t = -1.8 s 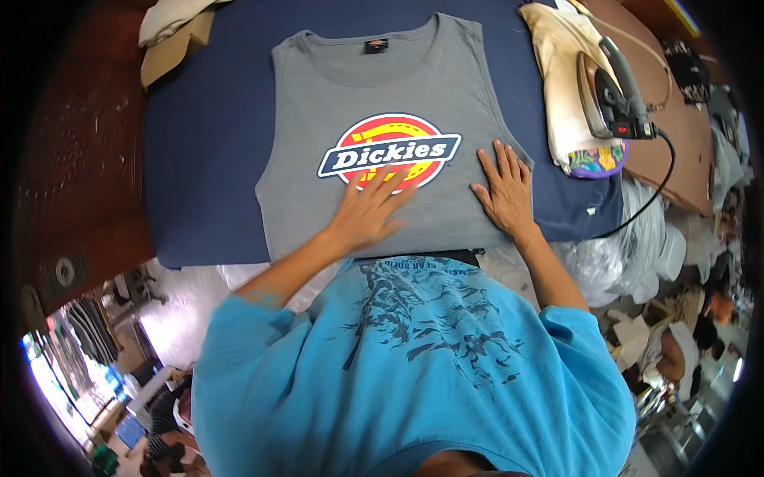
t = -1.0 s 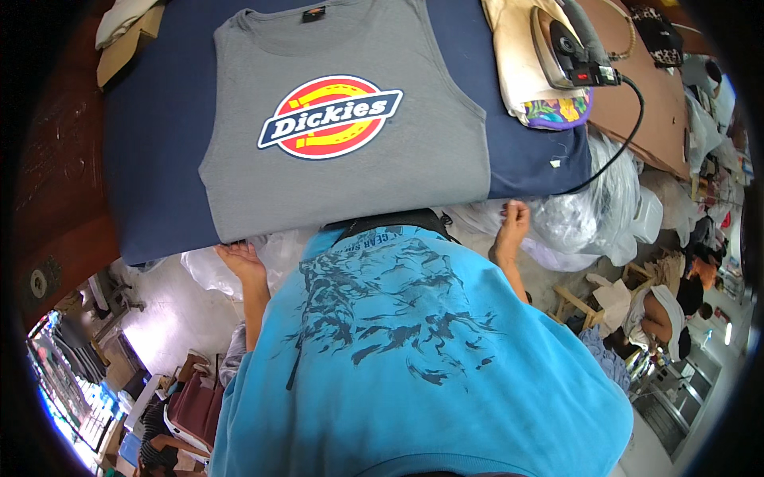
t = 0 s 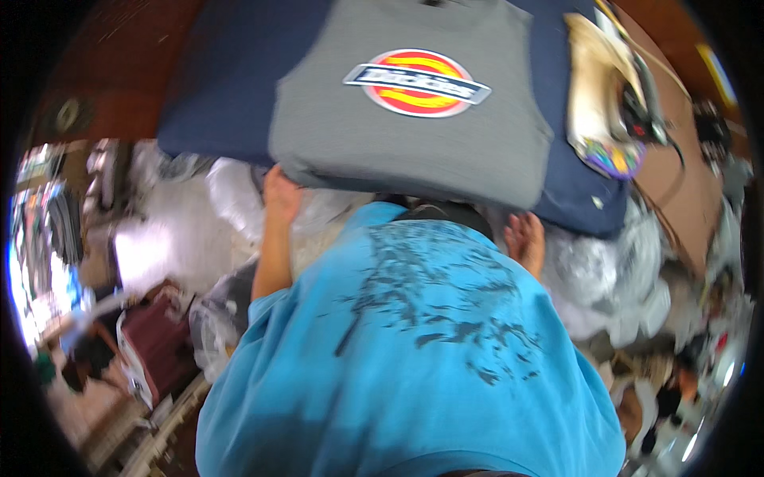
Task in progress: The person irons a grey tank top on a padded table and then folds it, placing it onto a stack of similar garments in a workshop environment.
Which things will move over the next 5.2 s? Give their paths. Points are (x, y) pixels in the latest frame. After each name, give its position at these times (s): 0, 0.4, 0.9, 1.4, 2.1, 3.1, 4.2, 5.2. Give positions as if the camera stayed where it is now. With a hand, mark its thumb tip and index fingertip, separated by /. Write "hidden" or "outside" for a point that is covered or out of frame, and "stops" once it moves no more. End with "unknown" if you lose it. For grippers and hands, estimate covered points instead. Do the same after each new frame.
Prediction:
steam iron with grey handle: (640, 110) (640, 110) (640, 110) (640, 110) (640, 110) (640, 110) (628, 107) (507, 24)
left hand: (276, 165)/(292, 153) (267, 165)/(285, 155) (260, 160)/(278, 151) (258, 164)/(277, 154) (264, 160)/(278, 154) (359, 171)/(381, 149) (512, 27)/(529, 29) outside
right hand: (537, 220)/(531, 215) (521, 217)/(520, 212) (534, 218)/(531, 218) (541, 215)/(536, 206) (524, 211)/(519, 213) (425, 190)/(411, 172) (632, 90)/(644, 86) outside/(525, 2)

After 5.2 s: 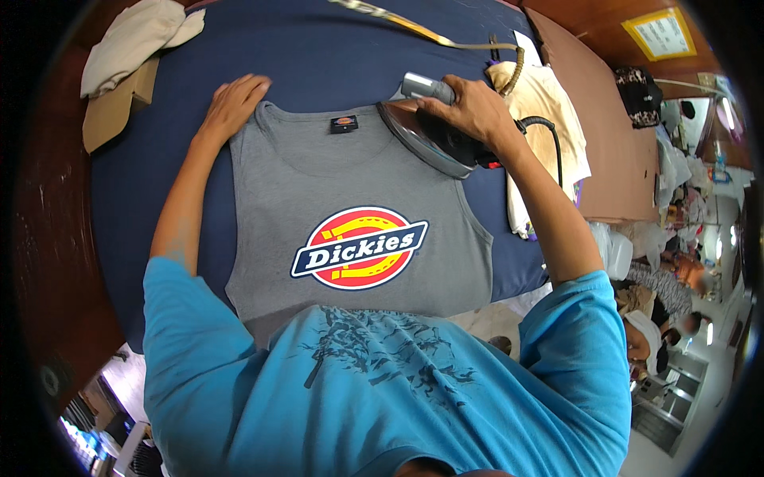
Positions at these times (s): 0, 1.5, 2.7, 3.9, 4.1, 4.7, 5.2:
steam iron with grey handle: (432, 131) (454, 123) (423, 120) (272, 170) (283, 160) (275, 124) (426, 154)
left hand: (270, 84)/(270, 83) (254, 102)/(243, 108) (261, 102)/(249, 110) (267, 96)/(251, 102) (267, 93)/(254, 100) (200, 130)/(204, 117) (268, 100)/(261, 98)
right hand: (424, 95)/(447, 84) (450, 75)/(469, 73) (407, 84)/(435, 79) (231, 169)/(255, 136) (251, 152)/(271, 121) (233, 96)/(255, 72) (419, 129)/(436, 110)

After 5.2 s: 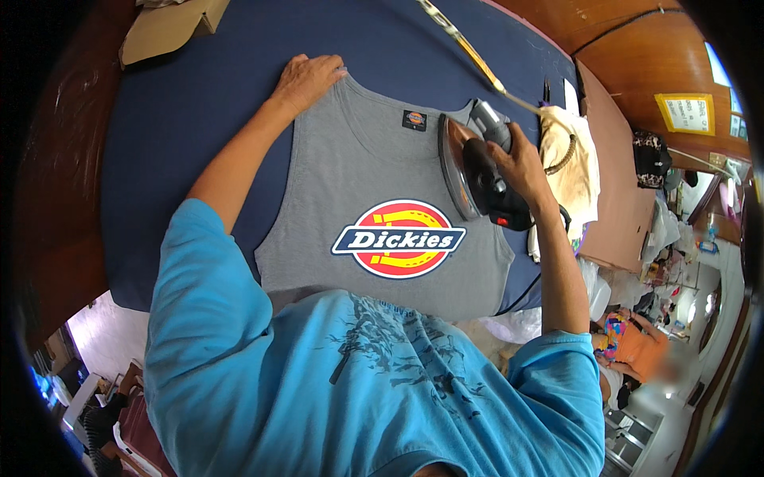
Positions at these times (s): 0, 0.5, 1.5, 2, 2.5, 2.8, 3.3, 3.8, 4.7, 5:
steam iron with grey handle: (480, 167) (489, 161) (499, 286) (513, 286) (504, 227) (507, 251) (513, 286) (484, 163) (417, 117) (408, 109)
left hand: (344, 71)/(334, 67) (335, 62)/(323, 62) (484, 132)/(496, 115) (483, 131)/(496, 115) (482, 122)/(496, 110) (480, 117)/(492, 107) (473, 116)/(487, 102) (326, 64)/(329, 53) (343, 61)/(327, 57) (345, 62)/(324, 63)
right hand: (487, 144)/(500, 132) (495, 132)/(510, 124) (510, 274)/(521, 280) (529, 274)/(536, 279) (514, 205)/(528, 216) (520, 234)/(530, 242) (526, 279)/(536, 271) (493, 133)/(505, 131) (395, 83)/(415, 74) (390, 76)/(409, 67)

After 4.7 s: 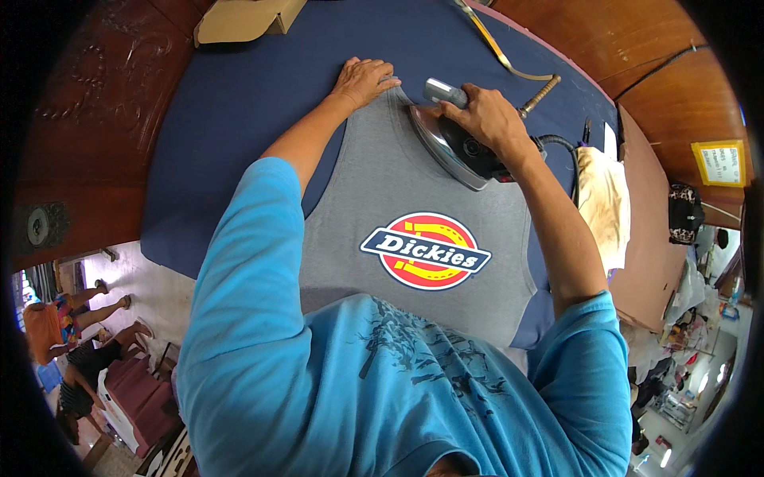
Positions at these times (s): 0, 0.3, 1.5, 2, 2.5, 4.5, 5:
steam iron with grey handle: (460, 141) (452, 132) (361, 182) (319, 227) (308, 252) (367, 99) (367, 99)
left hand: (400, 82)/(386, 76) (402, 83)/(383, 80) (294, 236)/(287, 236) (300, 288)/(288, 279) (323, 273)/(310, 263) (325, 205)/(300, 172) (325, 209)/(301, 174)
right hand: (443, 106)/(463, 101) (439, 99)/(457, 94) (340, 189)/(348, 147) (301, 245)/(296, 204) (306, 269)/(292, 239) (356, 52)/(373, 58) (354, 55)/(364, 64)

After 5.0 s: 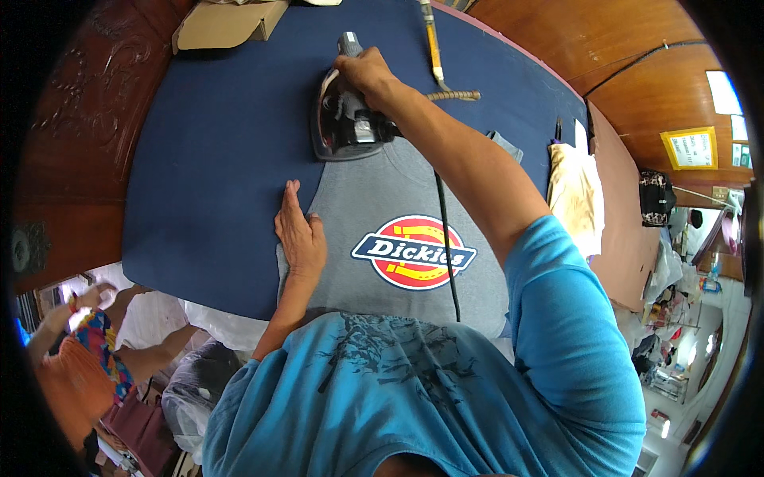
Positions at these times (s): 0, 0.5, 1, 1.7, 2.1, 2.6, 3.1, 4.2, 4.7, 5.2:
steam iron with grey handle: (350, 107) (347, 63) (463, 155) (438, 141) (505, 173) (521, 177) (505, 175) (519, 179) (511, 272) (513, 324)
left hand: (312, 219)/(288, 185) (311, 216)/(290, 180) (371, 90)/(367, 81) (374, 86)/(358, 84) (374, 87)/(357, 87) (374, 88)/(358, 86) (371, 89)/(355, 87) (370, 89)/(357, 87) (468, 123)/(486, 113) (506, 179)/(518, 156)
right hand: (338, 63)/(347, 72) (333, 29)/(353, 17) (451, 128)/(458, 110) (428, 103)/(443, 100) (508, 138)/(517, 142) (533, 138)/(544, 147) (508, 139)/(520, 140) (531, 141)/(542, 148) (529, 249)/(537, 250) (526, 308)/(540, 305)

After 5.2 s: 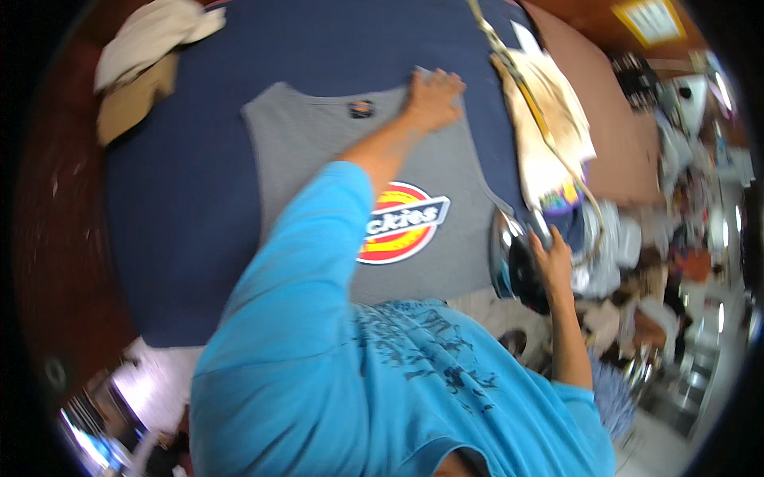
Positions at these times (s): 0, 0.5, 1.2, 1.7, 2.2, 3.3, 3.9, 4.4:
grey Dickies tank top: (388, 222) (388, 222) (381, 228) (324, 294) outside (105, 456) hidden hidden
steam iron with grey handle: (521, 258) (545, 246) (566, 130) hidden hidden hidden hidden hidden
left hand: (457, 108)/(460, 79) (318, 271)/(302, 249) (269, 286)/(265, 284) (242, 388)/(227, 380) outside (136, 476)/(134, 475) unknown
right hand: (529, 237)/(544, 228) (556, 215)/(563, 204) (514, 148)/(528, 134) (449, 235)/(457, 208) (138, 422)/(134, 413) unknown

